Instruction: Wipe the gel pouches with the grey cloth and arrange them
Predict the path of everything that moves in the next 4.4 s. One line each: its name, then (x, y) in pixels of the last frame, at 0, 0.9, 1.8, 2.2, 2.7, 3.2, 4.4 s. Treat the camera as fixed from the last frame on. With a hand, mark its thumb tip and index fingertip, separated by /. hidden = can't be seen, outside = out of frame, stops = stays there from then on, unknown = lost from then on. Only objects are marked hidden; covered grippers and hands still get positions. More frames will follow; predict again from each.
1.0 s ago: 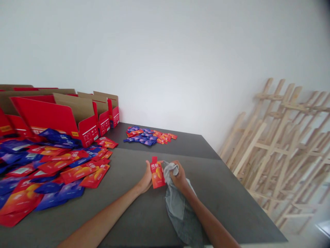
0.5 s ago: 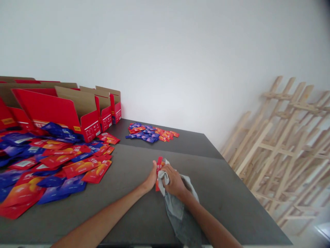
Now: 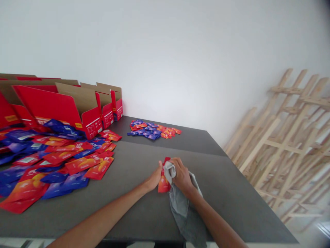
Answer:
red-orange gel pouch: (164, 176) (164, 168) (165, 178) (162, 172) (161, 185) (159, 175) (154, 197)
left hand: (161, 161)/(172, 169) (160, 157)/(171, 168) (164, 161)/(171, 173) (161, 158)/(168, 164) (171, 172)/(170, 166) (165, 163)/(168, 162) (169, 173)/(170, 165)
right hand: (171, 169)/(167, 164) (161, 181)/(157, 179) (169, 170)/(167, 167) (169, 175)/(166, 172) (176, 166)/(175, 166) (164, 183)/(157, 179) (160, 187)/(154, 182)

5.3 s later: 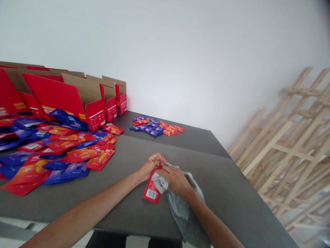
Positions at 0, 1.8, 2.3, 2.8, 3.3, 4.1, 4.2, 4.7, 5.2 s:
grey cloth: (181, 205) (176, 194) (177, 194) (177, 191) (176, 183) (176, 183) (177, 184) (184, 190) (182, 202)
red-orange gel pouch: (154, 185) (124, 127) (106, 130) stops
red-orange gel pouch: hidden hidden hidden hidden (168, 131) (171, 140) (173, 139) (169, 145) (166, 155)
left hand: (161, 167)/(159, 161) (122, 120)/(121, 129) (105, 116)/(100, 123) (151, 139)/(150, 135) (169, 137)/(171, 133) (166, 139)/(173, 136) (169, 141)/(173, 137) (168, 145)/(171, 146) (161, 154)/(172, 165)
right hand: (161, 180)/(156, 173) (172, 159)/(170, 161) (171, 160)/(169, 162) (174, 158)/(171, 159) (173, 158)/(171, 161) (172, 158)/(171, 162) (172, 159)/(171, 162) (182, 155)/(180, 156) (164, 173)/(160, 169)

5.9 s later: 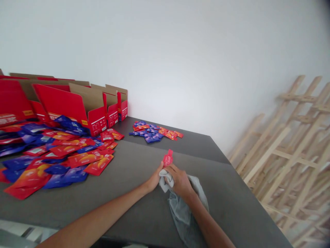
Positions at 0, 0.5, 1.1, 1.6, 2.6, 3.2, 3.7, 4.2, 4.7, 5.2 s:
red-orange gel pouch: (168, 162) (166, 163) (167, 164) (169, 171) (167, 165) (164, 163) (162, 165) (165, 168) (165, 169) (165, 170)
left hand: (163, 163)/(170, 173) (163, 161)/(172, 171) (163, 161)/(174, 168) (168, 165)/(177, 170) (164, 161)/(174, 167) (162, 158)/(169, 167) (167, 161)/(166, 159) (164, 159)/(173, 165) stops
right hand: (166, 176)/(162, 173) (165, 180)/(162, 178) (168, 177)/(165, 175) (178, 165)/(176, 165) (170, 174)/(168, 172) (168, 178)/(167, 176) (180, 165)/(178, 165) (166, 177)/(164, 174) (165, 178)/(162, 175) (168, 175)/(165, 172)

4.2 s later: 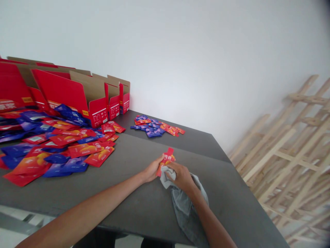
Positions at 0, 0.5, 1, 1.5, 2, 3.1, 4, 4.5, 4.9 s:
red-orange gel pouch: (166, 163) (166, 164) (166, 165) (166, 171) (166, 170) (166, 167) (152, 148) hidden hidden
left hand: (166, 154)/(174, 161) (167, 156)/(174, 162) (168, 156)/(174, 161) (169, 159)/(174, 163) (168, 158)/(173, 165) (168, 157)/(174, 164) (153, 139)/(158, 140) (112, 127)/(109, 122) (113, 127)/(113, 125)
right hand: (167, 172)/(164, 169) (166, 173)/(163, 170) (169, 170)/(166, 166) (176, 163)/(174, 159) (172, 166)/(169, 162) (171, 169)/(166, 165) (173, 170)/(169, 166) stops

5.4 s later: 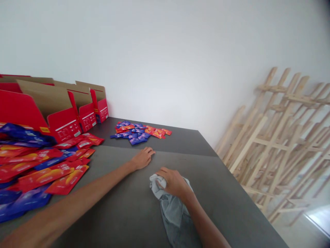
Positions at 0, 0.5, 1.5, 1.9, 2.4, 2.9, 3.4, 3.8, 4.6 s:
red-orange gel pouch: (159, 135) (159, 135) (159, 135) (159, 135) (159, 139) (163, 149) (161, 150) (158, 168) (156, 166)
left hand: (149, 158)/(156, 154) (158, 142)/(159, 138) (157, 138)/(156, 139) (158, 138)/(157, 138) (160, 143)/(158, 142) (163, 148)/(161, 144) (162, 152)/(163, 147) (156, 166)/(166, 171) (154, 163)/(162, 171)
right hand: (159, 183)/(156, 177) (158, 187)/(154, 180) (156, 186)/(155, 180) (156, 186)/(155, 181) (157, 186)/(155, 180) (158, 185)/(155, 179) (160, 173)/(158, 170) (160, 172)/(159, 169) (157, 181)/(152, 177)

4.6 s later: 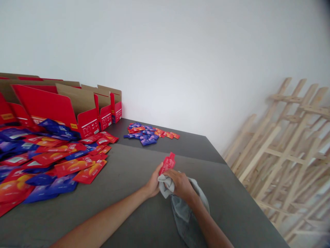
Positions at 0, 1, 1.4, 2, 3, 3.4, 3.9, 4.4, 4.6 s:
red-orange gel pouch: (167, 166) (163, 165) (162, 165) (170, 178) (169, 173) (169, 173) (154, 157) hidden hidden
left hand: (165, 163)/(173, 171) (166, 162)/(165, 161) (162, 159)/(163, 157) (172, 168)/(176, 167) (169, 166)/(173, 165) (170, 166)/(173, 166) (153, 149)/(156, 150) (95, 132)/(91, 130) (95, 134)/(95, 136)
right hand: (167, 181)/(162, 177) (173, 178)/(170, 174) (175, 174)/(173, 171) (179, 167)/(177, 164) (175, 170)/(172, 167) (174, 171)/(171, 168) (169, 180)/(166, 175) stops

